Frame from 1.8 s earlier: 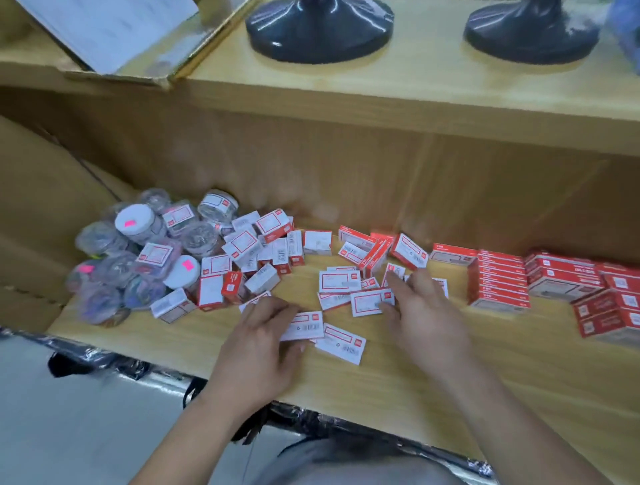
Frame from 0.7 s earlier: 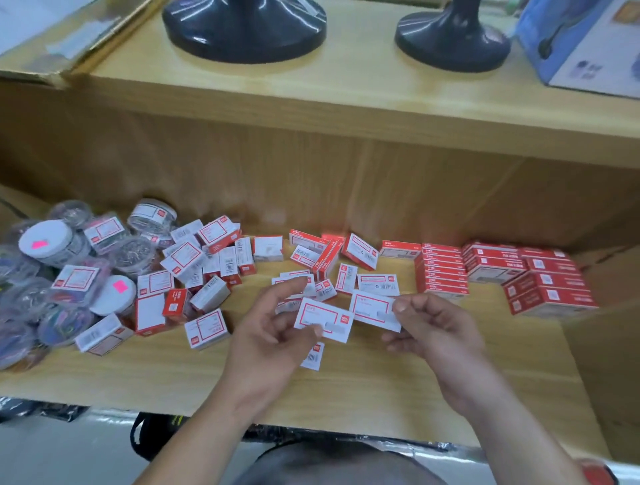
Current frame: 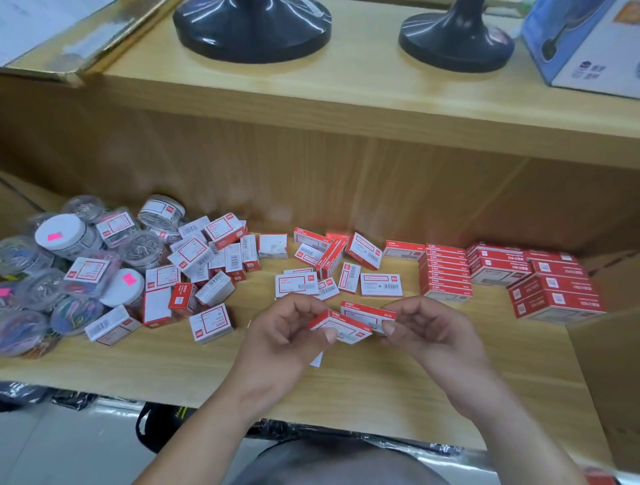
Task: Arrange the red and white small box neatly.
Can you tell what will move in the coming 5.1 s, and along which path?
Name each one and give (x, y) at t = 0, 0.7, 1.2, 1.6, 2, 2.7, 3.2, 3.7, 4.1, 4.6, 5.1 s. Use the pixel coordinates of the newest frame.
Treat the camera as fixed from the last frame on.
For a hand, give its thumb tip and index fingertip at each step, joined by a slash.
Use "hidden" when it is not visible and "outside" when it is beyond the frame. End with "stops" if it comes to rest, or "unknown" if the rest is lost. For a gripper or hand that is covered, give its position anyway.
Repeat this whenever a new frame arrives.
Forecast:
red and white staple box: (341, 326) (438, 326) (450, 308) (449, 304) (449, 304) (442, 303) stops
red and white staple box: (367, 316) (453, 305) (453, 299) stops
red and white staple box: (365, 250) (365, 250) (365, 250) (365, 250) (365, 250) (365, 250) (356, 266) (337, 286) (340, 288) (349, 269) (314, 284)
red and white staple box: (332, 257) (332, 257) (332, 257) (332, 257) (332, 257) (332, 257) (332, 253) (319, 263) (323, 266) (303, 293) (297, 295)
left hand: (331, 333)/(327, 314) (422, 327)/(422, 317) (438, 308)/(431, 302) (431, 305)/(418, 292) (431, 306)/(425, 295) (280, 315)/(285, 293) (324, 266)/(324, 243) (312, 274)/(306, 262) (315, 274)/(306, 264) (305, 314)/(303, 293) (281, 280)/(287, 271)
right hand: (385, 328)/(384, 316) (468, 317)/(469, 301) (481, 308)/(463, 298) (462, 313)/(459, 289) (463, 316)/(460, 296) (320, 294)/(349, 270) (348, 276)/(357, 261) (339, 292)/(340, 292) (321, 292)/(342, 283) (348, 267)/(358, 254) (325, 301)/(324, 287)

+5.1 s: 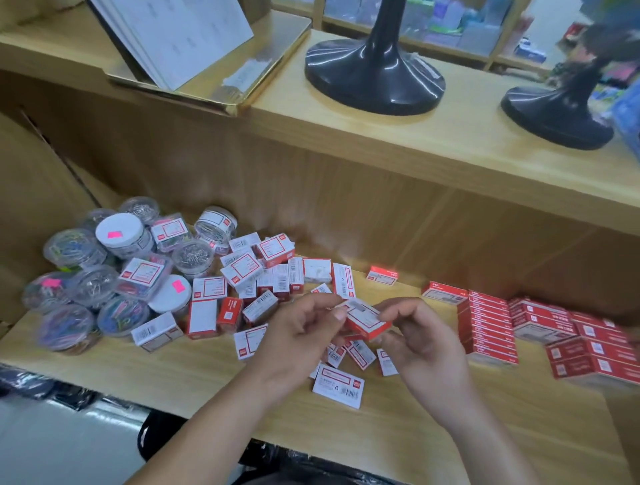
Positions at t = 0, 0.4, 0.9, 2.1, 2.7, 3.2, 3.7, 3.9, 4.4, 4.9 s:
red and white staple box: (365, 318) (353, 307) (357, 304) (401, 312) (444, 307) (438, 297) (450, 296) stops
red and white staple box: (345, 326) hidden hidden (349, 303) (398, 307) (420, 310) (436, 302) (446, 304) stops
left hand: (339, 311)/(344, 302) (339, 308)/(342, 292) (336, 312)/(355, 292) (332, 310)/(339, 310) (384, 313)/(395, 306) (402, 308)/(415, 301) (426, 302)/(404, 307) (435, 305)/(411, 313) (438, 309)/(420, 311) (341, 337)/(343, 327)
right hand: (380, 337)/(384, 324) (366, 326)/(366, 307) (374, 314)/(374, 294) (409, 315)/(413, 299) (446, 310)/(449, 297) (452, 310)/(450, 299) (491, 309)/(483, 296) (501, 315)/(490, 298) (470, 323)/(472, 308) (396, 383)/(398, 351)

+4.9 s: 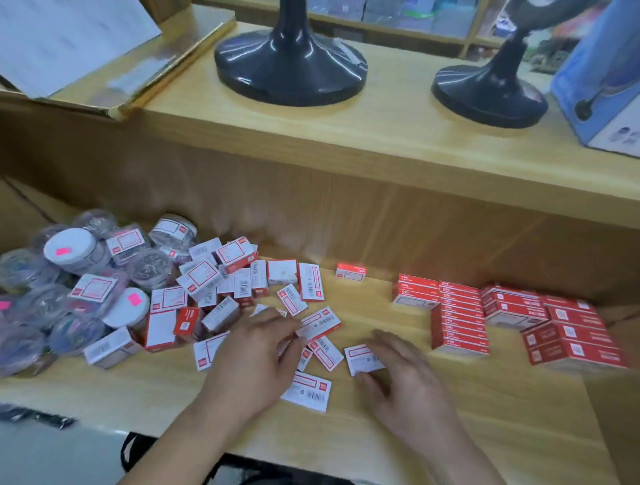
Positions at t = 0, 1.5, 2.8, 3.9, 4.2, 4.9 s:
red and white staple box: (417, 289) (412, 297) (468, 367) stops
red and white staple box: (415, 298) (410, 306) (465, 377) stops
red and white staple box: (418, 281) (412, 287) (465, 356) stops
red and white staple box: (365, 358) (365, 358) (365, 358) (365, 358) (365, 358) (356, 369)
left hand: (299, 341)/(303, 329) (359, 333)/(362, 315) (454, 376)/(444, 354) (424, 402)/(426, 368) (350, 415)/(348, 406) (319, 372)/(324, 352)
right hand: (363, 383)/(366, 349) (406, 321)/(407, 288) (476, 388)/(479, 353) (495, 411)/(493, 399) (387, 400)/(388, 382) (369, 340)/(367, 388)

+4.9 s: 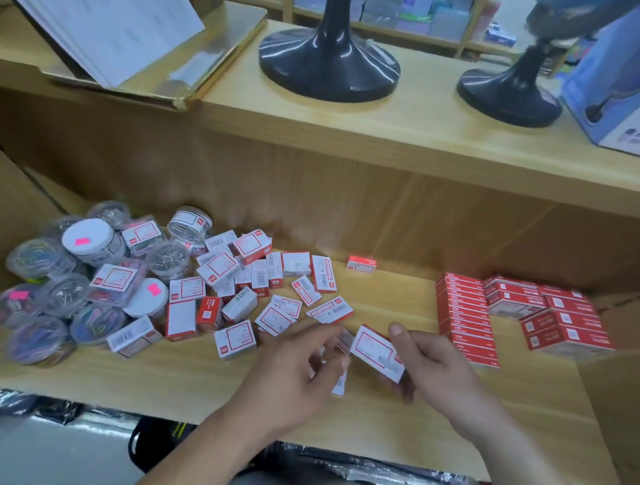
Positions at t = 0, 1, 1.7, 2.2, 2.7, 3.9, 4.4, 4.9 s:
red and white staple box: (378, 353) (380, 353) (376, 373) (375, 372) (373, 366) (479, 370) (476, 367) (479, 374)
red and white staple box: (335, 378) (323, 377) (321, 388) (318, 400) (339, 391) (478, 379) (476, 376) (480, 382)
left hand: (344, 356)/(348, 337) (317, 400)/(321, 352) (315, 395)/(313, 385) (319, 421)/(319, 370) (325, 399)/(332, 385) (467, 383)/(456, 360) (463, 375)/(446, 342) (403, 408)/(404, 385)
right hand: (391, 325)/(388, 370) (384, 361)/(390, 356) (377, 387)/(383, 371) (374, 385)/(380, 367) (390, 380)/(390, 360) (493, 391)/(489, 365) (495, 390)/(488, 365) (453, 439)/(441, 423)

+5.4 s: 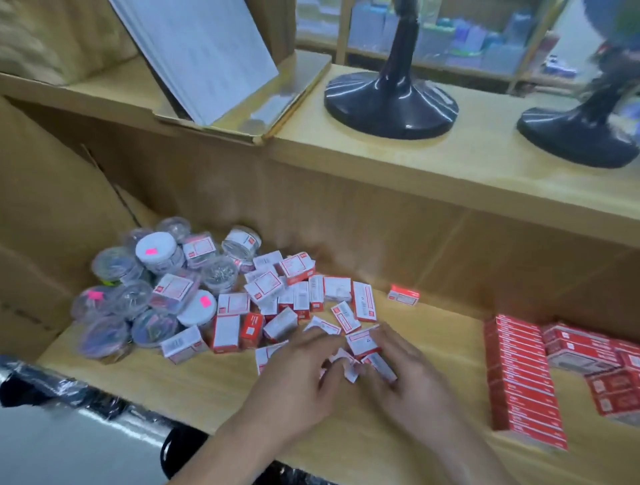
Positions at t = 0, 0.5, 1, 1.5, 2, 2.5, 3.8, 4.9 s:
tiny red and white box: (403, 295) (398, 294) (380, 329) (380, 340) stops
red and white staple box: (364, 340) (364, 340) (364, 340) (375, 365) (430, 344) (449, 346) (484, 360) (535, 457)
red and white staple box: (364, 301) (365, 294) (358, 324) (364, 318) (384, 344) (420, 355) (477, 340) (536, 446)
left hand: (342, 361)/(352, 345) (348, 334)/(365, 310) (325, 352)/(338, 341) (370, 331)/(349, 311) (380, 349)/(388, 327) (413, 353)/(405, 311) (458, 355)/(462, 326) (516, 460)/(503, 421)
right hand: (363, 369)/(363, 330) (399, 320)/(396, 294) (377, 336)/(372, 333) (365, 376)/(368, 363) (446, 341)/(436, 351) (460, 344)/(450, 351) (494, 356)/(489, 331) (540, 474)/(547, 445)

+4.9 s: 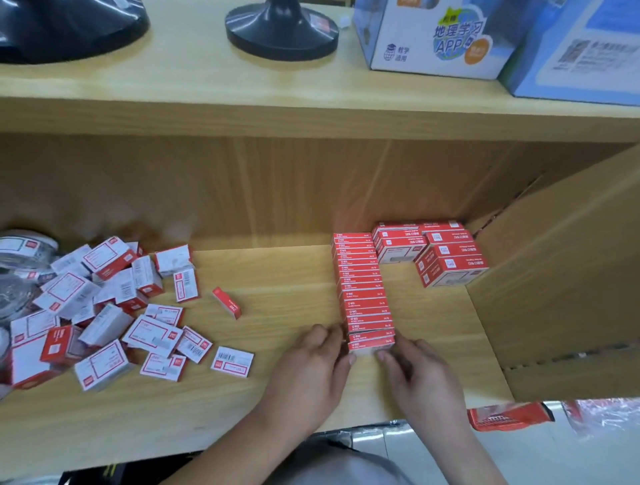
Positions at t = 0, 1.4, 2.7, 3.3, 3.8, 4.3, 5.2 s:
tiny red and white box: (226, 302) (226, 302) (220, 317) (208, 324) (177, 330) stops
red and white staple box: (153, 335) (153, 335) (153, 335) (160, 340) (146, 353) (200, 313) (194, 319)
left hand: (353, 355)/(347, 326) (310, 374)/(316, 359) (147, 388)/(138, 338) (146, 357)/(146, 326) (145, 374)/(135, 337) (117, 351)/(123, 336) (114, 407)/(116, 373)
right hand: (378, 355)/(381, 330) (340, 369)/(334, 367) (225, 318)/(217, 316) (215, 317)/(202, 314) (187, 315)/(184, 312) (201, 315)/(208, 311) (193, 333)/(201, 318)

